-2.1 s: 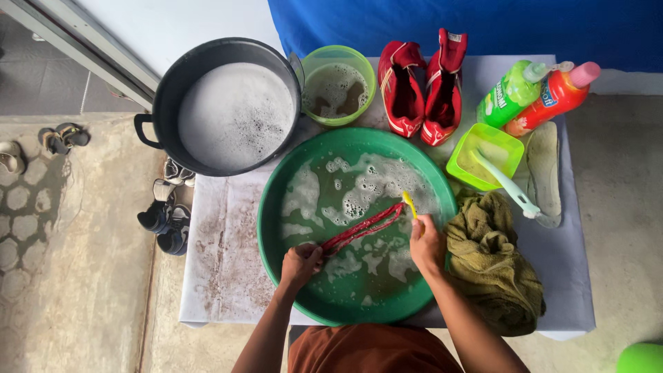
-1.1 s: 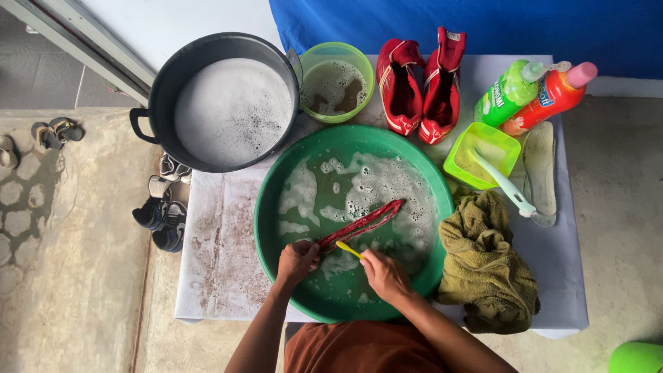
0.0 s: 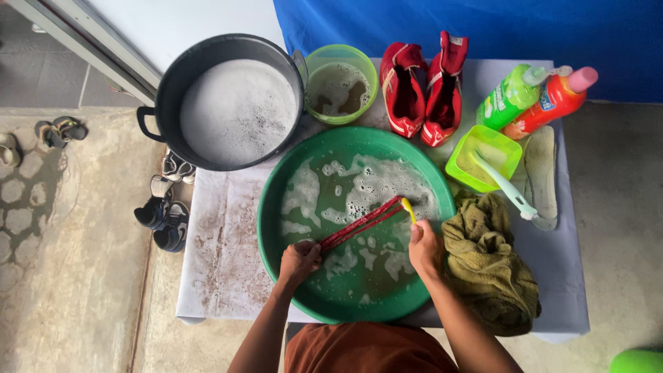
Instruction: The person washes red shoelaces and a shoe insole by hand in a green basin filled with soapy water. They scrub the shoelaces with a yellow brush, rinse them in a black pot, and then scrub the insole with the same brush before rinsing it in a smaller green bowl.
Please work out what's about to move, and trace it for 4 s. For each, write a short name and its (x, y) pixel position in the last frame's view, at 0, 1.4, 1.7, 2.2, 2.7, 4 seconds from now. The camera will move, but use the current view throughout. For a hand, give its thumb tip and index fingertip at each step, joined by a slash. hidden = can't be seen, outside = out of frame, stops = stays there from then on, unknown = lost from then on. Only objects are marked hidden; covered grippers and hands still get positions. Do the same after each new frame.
yellow toothbrush: (410, 211) (349, 248) (363, 235) (350, 243) (340, 252) (354, 236)
right hand: (414, 224)/(416, 224) (361, 255)/(365, 256) (367, 250)/(370, 251) (359, 253)/(363, 254) (353, 258)/(357, 258) (360, 250)/(363, 253)

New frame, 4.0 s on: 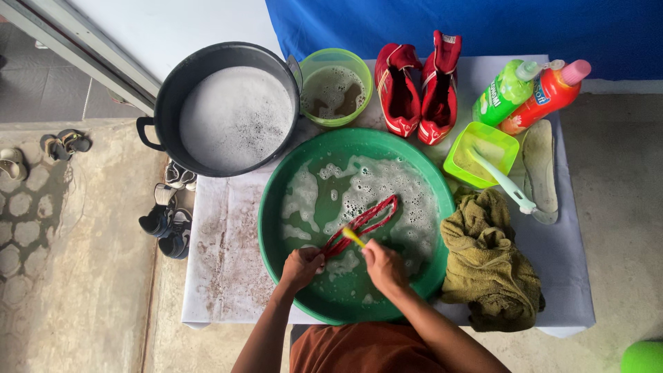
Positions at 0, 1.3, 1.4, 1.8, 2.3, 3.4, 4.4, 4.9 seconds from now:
yellow toothbrush: (355, 238) (399, 215) (405, 210) (392, 210) (410, 206) (392, 222) (394, 225) (341, 252)
left hand: (321, 257)/(322, 262) (321, 257)/(322, 262) (320, 257)/(323, 259) (321, 258)/(322, 261) (321, 258)/(322, 263) (321, 258)/(324, 260) (322, 259)/(324, 259) (328, 248)/(334, 253)
right hand: (361, 252)/(364, 255) (407, 226)/(410, 227) (407, 222)/(411, 224) (400, 223)/(403, 223) (411, 220)/(412, 222) (401, 234)/(405, 232) (401, 236)/(404, 237) (347, 264)/(350, 265)

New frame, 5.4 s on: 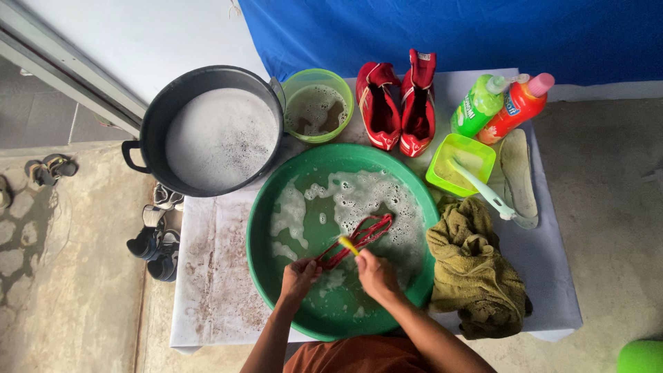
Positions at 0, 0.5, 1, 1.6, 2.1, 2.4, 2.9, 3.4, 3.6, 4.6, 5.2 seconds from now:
red shoelaces: (357, 240) (351, 236) (347, 237) (354, 234) (352, 231) (354, 235) (356, 237) (357, 234) (356, 233) (347, 238) (345, 234)
yellow toothbrush: (351, 248) (354, 254) (378, 235) (328, 260) (324, 264) (329, 261) (339, 258) (338, 255) (328, 270) (375, 238) (379, 216)
left hand: (313, 262)/(318, 261) (306, 255)/(311, 257) (306, 259)/(308, 252) (311, 263)/(310, 265) (311, 261)/(301, 250) (314, 268)/(311, 264) (312, 267)/(307, 267) (320, 262)/(322, 271) (319, 264)/(324, 274) (299, 256)/(308, 266) (303, 260)/(310, 267)
right hand: (357, 255)/(361, 258) (359, 263)/(364, 264) (382, 244)/(386, 248) (339, 271)/(340, 262) (339, 275)/(339, 270) (341, 271)/(343, 266) (346, 268)/(351, 266) (347, 267)/(350, 265) (341, 279)/(344, 276) (381, 250)/(383, 250) (383, 231)/(387, 228)

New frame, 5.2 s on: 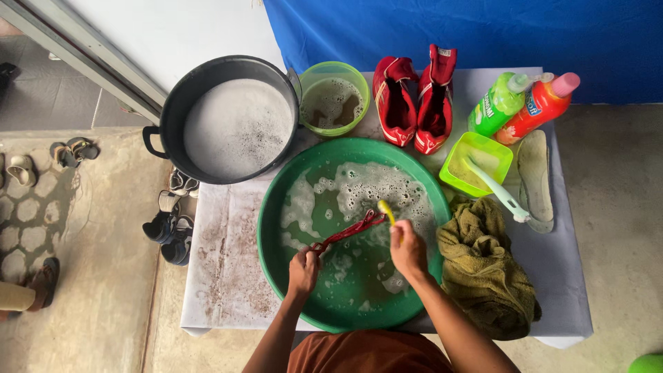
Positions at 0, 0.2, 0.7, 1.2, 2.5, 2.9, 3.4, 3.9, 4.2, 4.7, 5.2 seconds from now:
red shoelaces: (353, 229) (349, 230) (347, 230) (343, 228) (350, 225) (356, 217) (387, 204) (396, 199) (376, 210) (356, 214) (339, 213)
yellow toothbrush: (388, 213) (362, 232) (390, 210) (394, 223) (384, 217) (394, 204) (447, 182) (443, 170) stops
left hand: (311, 252)/(317, 260) (308, 251)/(317, 259) (304, 250)/(310, 261) (298, 238)/(306, 241) (314, 243)/(320, 247) (335, 226)/(343, 235) (380, 201)/(393, 206) (388, 193)/(402, 194) (367, 202)/(379, 211) (343, 230)/(343, 231) (341, 222)/(346, 231)
right hand: (392, 228)/(396, 226) (372, 239)/(377, 238) (389, 224)/(391, 227) (395, 231)/(398, 231) (391, 227)/(393, 222) (399, 218)/(401, 207) (444, 185)/(456, 181) (417, 203)/(423, 186) (383, 211)/(380, 211) (373, 197)/(373, 200) (345, 184)/(351, 195)

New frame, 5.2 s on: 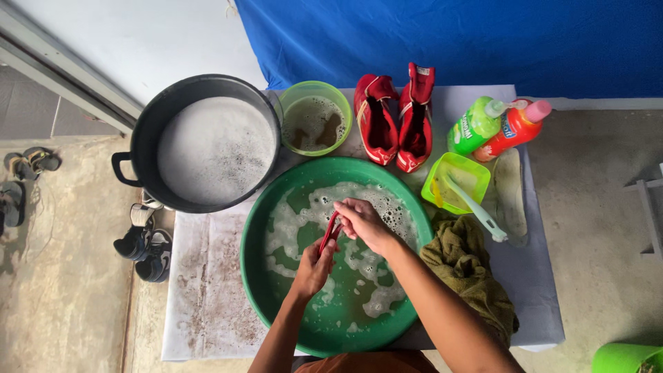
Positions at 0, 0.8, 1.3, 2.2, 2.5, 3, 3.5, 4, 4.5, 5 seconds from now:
red shoelaces: (330, 233) (317, 241) hidden hidden hidden hidden hidden hidden (341, 239) (337, 281)
left hand: (333, 242)/(338, 250) (303, 228)/(322, 238) (373, 257)/(369, 232) (383, 252)/(377, 242) (408, 224)/(401, 218) (405, 218)/(399, 214) (393, 228)/(389, 224) (376, 240)/(374, 227) (351, 242)/(352, 243) (342, 267)/(348, 274)
right hand: (336, 205)/(343, 216) (329, 249)/(330, 244) (371, 224)/(362, 227) (420, 188)/(421, 191) (412, 183)/(411, 186) (413, 193)/(411, 189) (413, 189)/(417, 189) (387, 199)/(383, 202) (351, 231)/(343, 233) (342, 268)/(333, 254)

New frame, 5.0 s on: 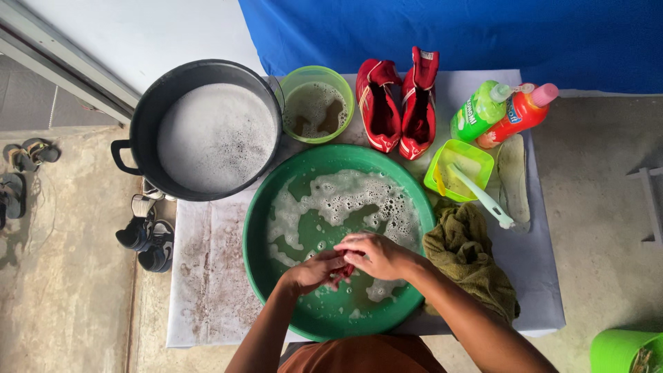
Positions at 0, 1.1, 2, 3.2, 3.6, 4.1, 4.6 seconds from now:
red shoelaces: (341, 270) (346, 243) (351, 247) (358, 246) (348, 251) (358, 244) (352, 243)
left hand: (346, 257)/(352, 264) (330, 227)/(339, 253) (338, 230)/(347, 252) (346, 236)/(349, 256) (346, 232)/(350, 262) (349, 230)/(350, 250) (335, 230)/(348, 248)
right hand: (347, 257)/(337, 243) (354, 231)/(352, 246) (356, 237)/(355, 246) (359, 236)/(356, 256) (363, 235)/(356, 252) (358, 232)/(352, 248) (365, 230)/(352, 242)

